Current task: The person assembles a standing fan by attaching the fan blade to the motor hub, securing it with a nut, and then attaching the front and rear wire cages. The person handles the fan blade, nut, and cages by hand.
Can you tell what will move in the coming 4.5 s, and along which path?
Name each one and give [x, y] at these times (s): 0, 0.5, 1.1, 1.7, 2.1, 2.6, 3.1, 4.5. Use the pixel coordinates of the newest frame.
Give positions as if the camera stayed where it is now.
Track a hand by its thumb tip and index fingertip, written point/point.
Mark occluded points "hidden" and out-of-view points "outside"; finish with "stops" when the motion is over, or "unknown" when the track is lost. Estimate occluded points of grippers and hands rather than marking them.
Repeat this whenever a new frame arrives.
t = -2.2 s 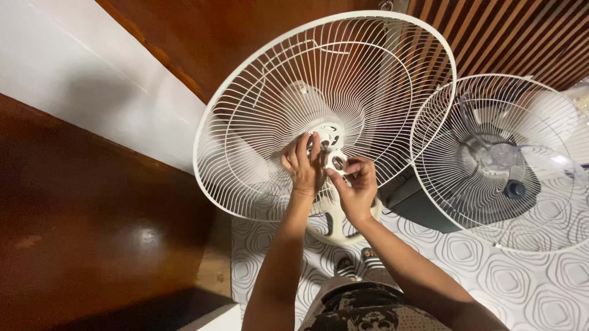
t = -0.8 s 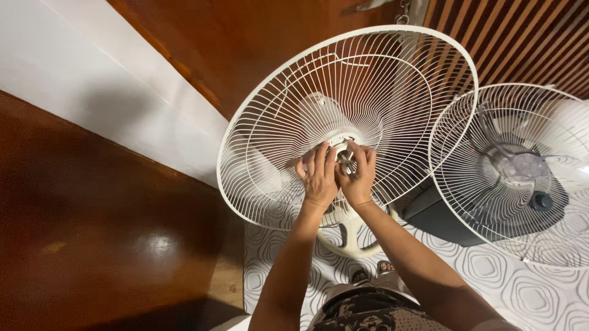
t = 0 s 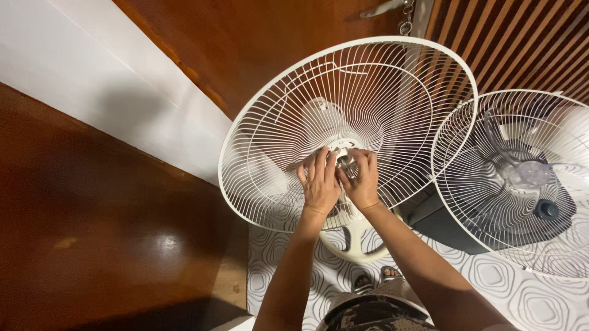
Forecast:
left hand: [332, 170]/[332, 152] [332, 174]/[332, 151] [333, 174]/[336, 150] [333, 174]/[331, 151] [331, 174]/[330, 153] [330, 168]/[338, 147] [331, 171]/[333, 151] [323, 160]/[324, 152]
right hand: [340, 170]/[349, 151] [339, 171]/[352, 150] [350, 168]/[365, 149] [353, 164]/[357, 156] [356, 165]/[359, 156] [355, 167]/[353, 161] [352, 163]/[350, 161] [342, 163]/[346, 157]

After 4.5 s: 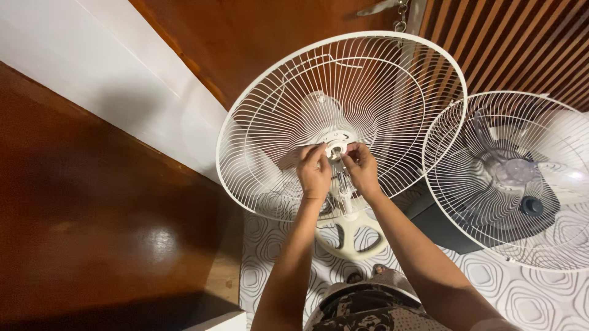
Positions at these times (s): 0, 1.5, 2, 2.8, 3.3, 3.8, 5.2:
white plastic lock nut: [336, 151] [331, 153] [329, 154] [325, 155] stops
white rear wire fan cage: [338, 133] [332, 135] [328, 137] [326, 136] stops
left hand: [324, 152]/[325, 143] [323, 156]/[320, 144] [319, 156]/[317, 148] [315, 159]/[310, 148] [317, 157]/[311, 156] stops
right hand: [342, 156]/[346, 150] [338, 154]/[341, 155] [336, 158]/[336, 162] [333, 156]/[336, 154] stops

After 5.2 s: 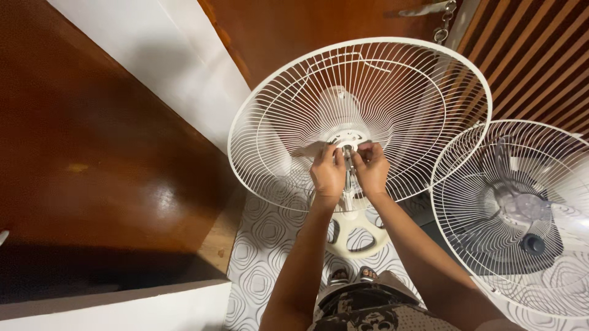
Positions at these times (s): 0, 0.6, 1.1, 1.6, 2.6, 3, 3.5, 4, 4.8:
white plastic lock nut: [347, 150] [346, 149] [350, 151] [349, 150] [349, 151] [349, 150] [356, 155] [363, 162] [373, 172]
white rear wire fan cage: [351, 132] [352, 133] [353, 135] [352, 135] [351, 137] [353, 135] [357, 138] [358, 137] [363, 136]
left hand: [339, 150]/[336, 147] [341, 154]/[336, 151] [341, 153]/[336, 140] [341, 156]/[338, 153] [341, 156]/[341, 144] [344, 159]/[340, 155] [344, 169]/[343, 154] [332, 153]/[324, 139] [283, 91]/[280, 86]
right hand: [353, 152]/[361, 149] [355, 149]/[359, 141] [365, 150]/[362, 150] [364, 152]/[362, 153] [361, 143]/[357, 147] [359, 145]/[363, 149] [365, 153]/[365, 156] [374, 153]/[360, 151] [386, 150]/[365, 148]

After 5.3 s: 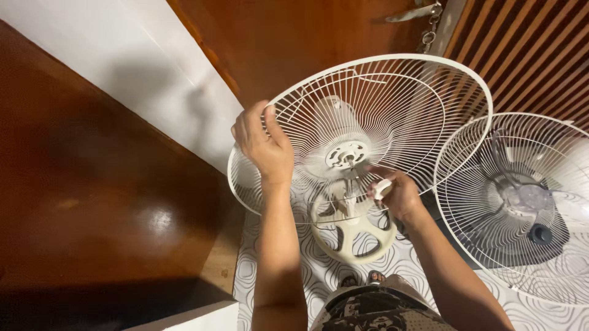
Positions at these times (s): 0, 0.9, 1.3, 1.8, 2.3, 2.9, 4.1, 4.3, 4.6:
white plastic lock nut: [381, 188] [357, 183] [360, 183] [359, 182] [351, 160] [349, 160] stops
left hand: [271, 108]/[267, 104] [281, 107]/[268, 96] [336, 168]/[337, 152] [350, 180]/[340, 149] [353, 184]/[343, 154] [341, 173]/[340, 155] stops
right hand: [386, 175]/[365, 168] [360, 169]/[344, 161] [363, 168]/[348, 162] [368, 172]/[368, 169] [362, 151]/[355, 159] [360, 151]/[356, 160] [361, 156]/[359, 157] stops

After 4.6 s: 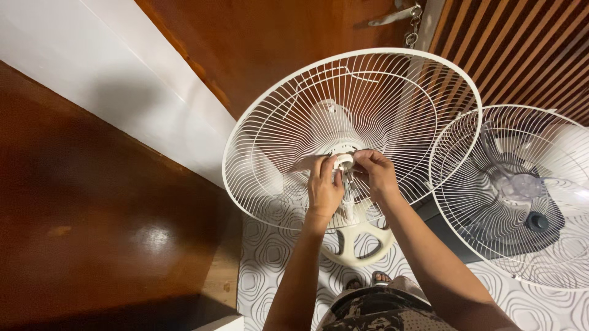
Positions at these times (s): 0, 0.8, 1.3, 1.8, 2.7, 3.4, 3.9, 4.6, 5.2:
white plastic lock nut: [343, 163] [344, 162] [342, 161] [342, 159] [340, 157] [341, 157] [340, 154] stops
left hand: [338, 171]/[335, 155] [335, 164]/[331, 156] [332, 164]/[330, 158] [332, 164]/[330, 158] [332, 163]/[329, 155] [328, 165]/[325, 153] stops
right hand: [359, 155]/[357, 156] [356, 156]/[355, 156] [356, 157]/[355, 157] [356, 156]/[354, 156] [357, 167]/[355, 147] [357, 174]/[354, 153] [354, 172]/[353, 166] [356, 173]/[354, 168] [360, 175]/[363, 151]

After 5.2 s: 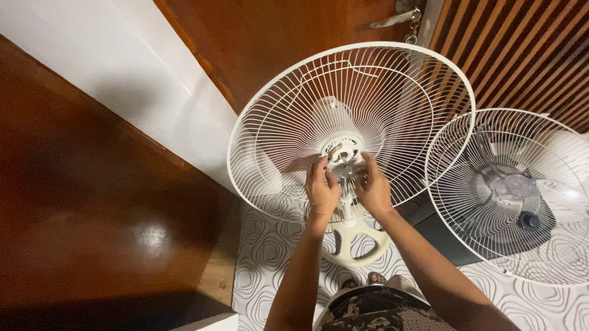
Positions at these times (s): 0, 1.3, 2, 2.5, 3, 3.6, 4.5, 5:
left hand: [327, 170]/[325, 156] [332, 170]/[328, 156] [332, 169]/[329, 151] [333, 167]/[329, 152] [333, 173]/[331, 161] [335, 171]/[335, 162] [338, 167]/[334, 149] [341, 167]/[341, 148]
right hand: [362, 178]/[364, 154] [354, 174]/[353, 152] [350, 184]/[346, 173] [354, 179]/[349, 160] [356, 172]/[350, 148] [355, 172]/[351, 149] [358, 176]/[357, 153] [354, 174]/[358, 152]

